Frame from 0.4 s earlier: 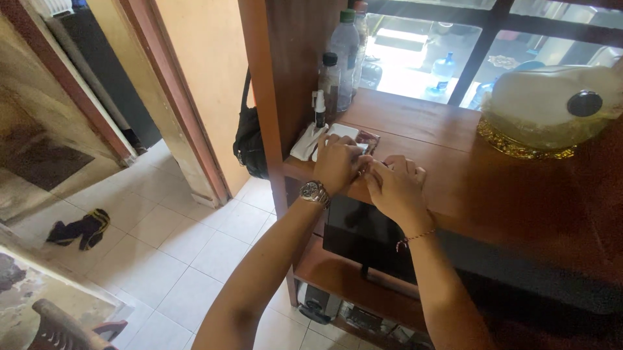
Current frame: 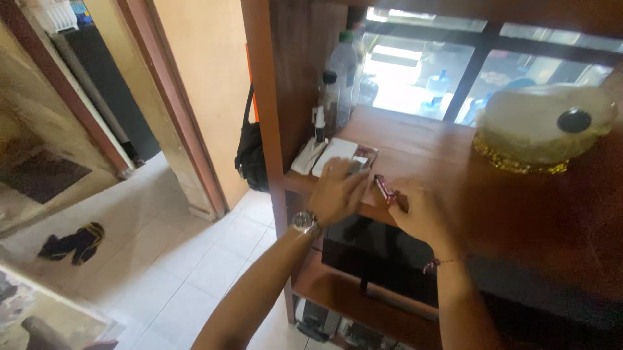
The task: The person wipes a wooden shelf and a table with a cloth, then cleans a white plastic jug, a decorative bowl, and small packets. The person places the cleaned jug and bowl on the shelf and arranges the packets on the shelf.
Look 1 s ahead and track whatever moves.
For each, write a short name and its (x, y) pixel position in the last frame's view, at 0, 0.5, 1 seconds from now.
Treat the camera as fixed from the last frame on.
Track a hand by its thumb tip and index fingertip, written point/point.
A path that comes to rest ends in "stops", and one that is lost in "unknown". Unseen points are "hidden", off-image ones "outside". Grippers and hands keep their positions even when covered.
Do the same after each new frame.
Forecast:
small red packet: (384, 189) (371, 178) (371, 181)
left hand: (366, 180)/(366, 171) (364, 192)/(366, 184) (365, 231)/(372, 218)
right hand: (389, 198)/(387, 182) (373, 192)/(376, 173) (383, 238)/(396, 209)

